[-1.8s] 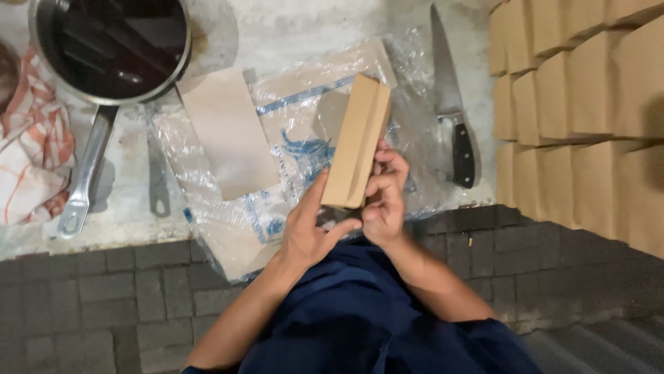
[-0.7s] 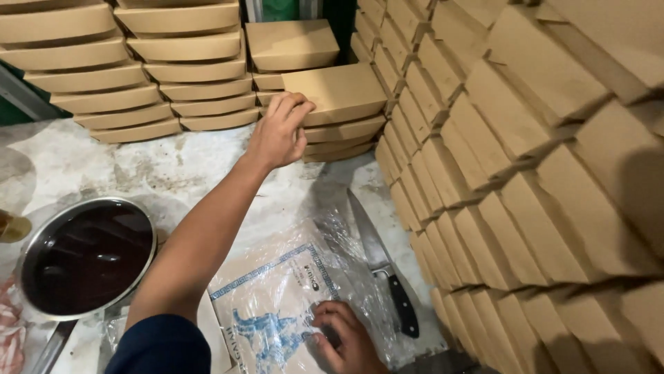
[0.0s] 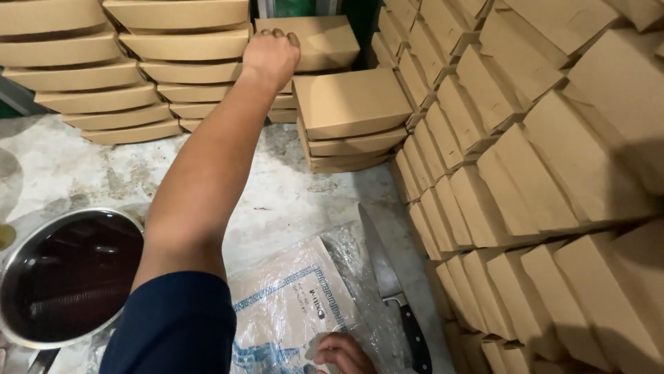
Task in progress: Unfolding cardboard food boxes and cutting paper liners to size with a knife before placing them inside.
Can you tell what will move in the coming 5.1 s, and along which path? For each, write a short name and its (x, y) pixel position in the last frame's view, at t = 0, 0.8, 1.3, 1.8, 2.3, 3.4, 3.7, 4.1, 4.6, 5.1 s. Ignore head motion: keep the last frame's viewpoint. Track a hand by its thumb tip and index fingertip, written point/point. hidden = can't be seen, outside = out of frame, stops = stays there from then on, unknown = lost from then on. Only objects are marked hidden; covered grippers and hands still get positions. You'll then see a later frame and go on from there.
brown cardboard food box: (309, 44) (359, 293) outside outside (296, 371) (299, 362) (297, 361) (297, 351) (296, 357) (298, 369)
small paper liner: (174, 347) (174, 347) (174, 347) (174, 347) (174, 347) (189, 351) outside outside outside outside
left hand: (281, 60)/(283, 40) (293, 307)/(309, 277) outside (219, 315)/(243, 326) (179, 356)/(113, 357) (161, 354)/(157, 353) outside outside outside/(325, 361) outside
right hand: (315, 371)/(314, 366) outside/(397, 306) outside/(389, 321) outside/(394, 364) outside outside outside outside outside outside

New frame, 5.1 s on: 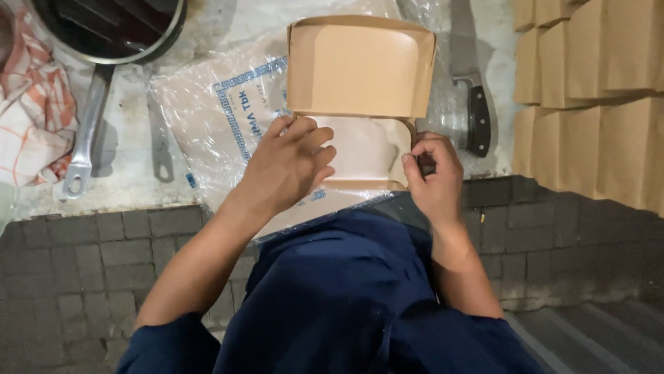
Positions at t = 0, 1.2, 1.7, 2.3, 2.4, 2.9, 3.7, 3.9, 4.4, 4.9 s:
brown cardboard food box: (358, 107) (355, 122) (362, 109) (360, 129) (372, 142) (384, 130) (375, 112) (368, 111) (373, 94) outside
small paper liner: (355, 151) (349, 156) (350, 153) (367, 150) (373, 170) hidden hidden hidden hidden hidden
left hand: (332, 169)/(327, 157) (310, 174)/(303, 150) (290, 128)/(266, 120) (304, 164)/(306, 117) (308, 182)/(323, 134) (336, 170)/(334, 149) (346, 177)/(337, 151) (359, 179)/(335, 127) (355, 154)/(349, 122) outside
right hand: (405, 153)/(415, 154) (392, 181)/(394, 132) (384, 176)/(395, 124) (406, 169)/(426, 121) (412, 157)/(430, 121) (363, 204)/(405, 152) (355, 180)/(373, 138) (356, 197)/(367, 127) (405, 204)/(411, 120) (388, 152)/(388, 140)

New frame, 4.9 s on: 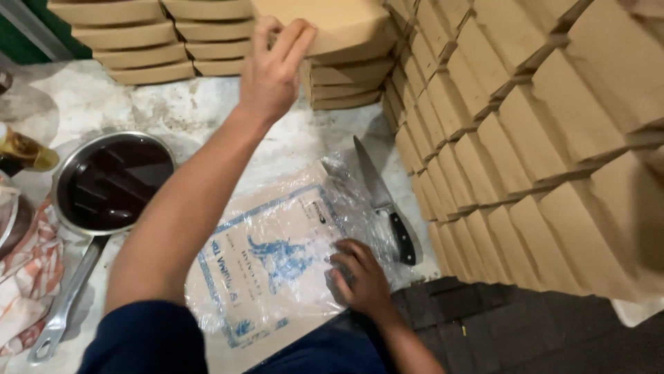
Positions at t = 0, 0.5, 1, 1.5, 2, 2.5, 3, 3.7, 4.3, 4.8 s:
brown cardboard food box: (324, 21) (354, 14) (355, 16) hidden hidden hidden hidden hidden hidden hidden
large brown paper sheet: hidden hidden hidden hidden hidden hidden hidden hidden (372, 204) (339, 204)
large brown paper sheet: hidden hidden hidden hidden hidden hidden hidden hidden (372, 204) (339, 204)
plastic pack of paper with blue print: (275, 265) (275, 265) (275, 265) (274, 261) (268, 257) (268, 260) (267, 259) (268, 258) (255, 268) (256, 269)
left hand: (280, 48)/(310, 26) (315, 57)/(339, 24) (276, 52)/(275, 37) (267, 209)/(262, 194) (246, 313)/(212, 284) (247, 324)/(225, 285) (246, 323)/(224, 284) (245, 342)/(211, 292) (237, 347)/(201, 295) (236, 346)/(204, 295)
right hand: (334, 269)/(333, 260) (337, 263)/(329, 259) (336, 260)/(330, 254) (360, 258)/(359, 252) (366, 249)/(377, 230) (368, 241)/(368, 232) (368, 235)/(366, 227) (374, 231)/(374, 228) (435, 192)/(434, 192) unknown

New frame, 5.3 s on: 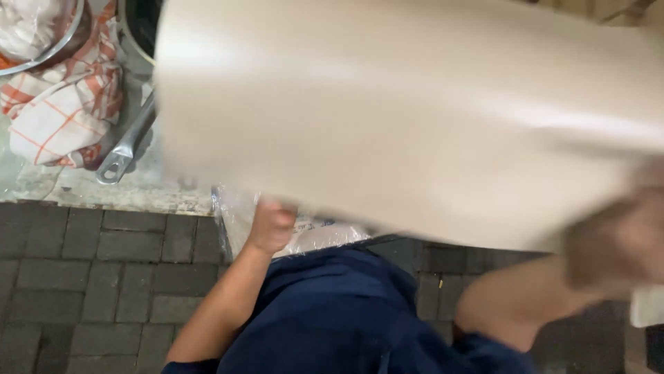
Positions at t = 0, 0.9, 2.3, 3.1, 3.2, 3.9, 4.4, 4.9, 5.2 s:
large brown paper sheet: (405, 119) (349, 162) (359, 157) (354, 181) (358, 195) (354, 167) (367, 188) (375, 151) (379, 145)
large brown paper sheet: (405, 119) (360, 157) (367, 155) (376, 167) (381, 179) (376, 151) (388, 168) (407, 136) (408, 133)
left hand: (286, 225)/(284, 158) (259, 169)/(231, 138) (286, 145)/(296, 143) (284, 217)/(299, 216) (287, 223)/(302, 219) (296, 192)/(300, 195) (285, 224)/(300, 221) (327, 199)/(321, 209) (337, 188)/(323, 193)
right hand: (590, 184)/(624, 166) (431, 201)/(438, 178) (391, 275)/(366, 273) (425, 268)/(419, 219) (429, 246)/(420, 219) (430, 208)/(430, 206) (436, 217)/(428, 207) (479, 192)/(469, 181) (453, 232)/(463, 200)

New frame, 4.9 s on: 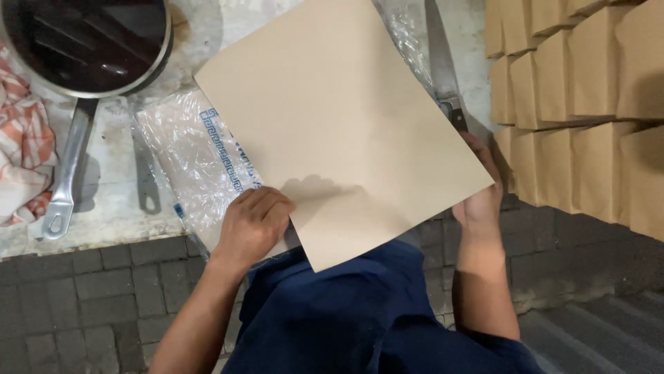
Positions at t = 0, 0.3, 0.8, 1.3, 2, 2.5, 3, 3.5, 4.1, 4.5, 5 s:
large brown paper sheet: (337, 130) (341, 120) (329, 136) (271, 3) (340, 123) (364, 154) (362, 139) (342, 136) (332, 111) (327, 108) (321, 114)
large brown paper sheet: (337, 130) (341, 121) (330, 137) (339, 146) (303, 71) (275, 15) (254, 10) stops
left hand: (289, 202)/(287, 212) (301, 183)/(285, 194) (295, 186)/(273, 183) (5, 77)/(12, 45) (366, 253)/(377, 249) (368, 275)/(380, 265) (318, 239)/(335, 231) (273, 209)/(289, 209) (269, 187)/(252, 168) (291, 177)/(269, 134) (324, 192)/(310, 148)
right hand: (473, 148)/(461, 134) (446, 202)/(457, 159) (418, 221)/(460, 151) (416, 177)/(447, 156) (414, 163)/(452, 138) (423, 147)/(454, 124) (477, 159)/(510, 141) (431, 182)/(415, 179) (410, 167)/(430, 169) (411, 168)/(431, 167) (415, 161)/(440, 144)

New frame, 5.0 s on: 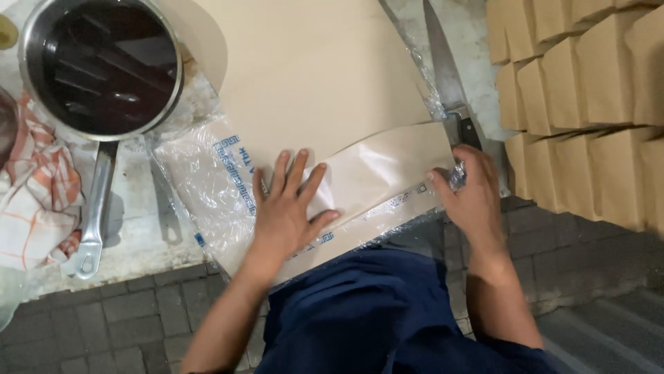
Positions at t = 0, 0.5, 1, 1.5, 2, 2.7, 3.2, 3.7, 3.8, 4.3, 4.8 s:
large brown paper sheet: (332, 135) (316, 133) (320, 135) (319, 134) (320, 135) (329, 146) (338, 178) (322, 163) (322, 167) (320, 166) (319, 172)
left hand: (340, 212)/(323, 168) (361, 220)/(325, 180) (366, 227)/(336, 176) (366, 229)/(330, 176) (367, 230)/(329, 177) (355, 226)/(314, 171) (312, 233)/(310, 207) (249, 169)/(247, 156) (245, 161)/(241, 151) (241, 158)/(232, 147) (241, 159)/(233, 150)
right hand: (429, 174)/(453, 155) (347, 200)/(358, 156) (351, 209)/(372, 152) (351, 209)/(368, 151) (353, 207)/(373, 149) (432, 138)/(459, 87) (448, 157)/(452, 121) (407, 154)/(411, 125) (408, 157)/(410, 130) (405, 159)/(405, 140) (405, 168)/(401, 142)

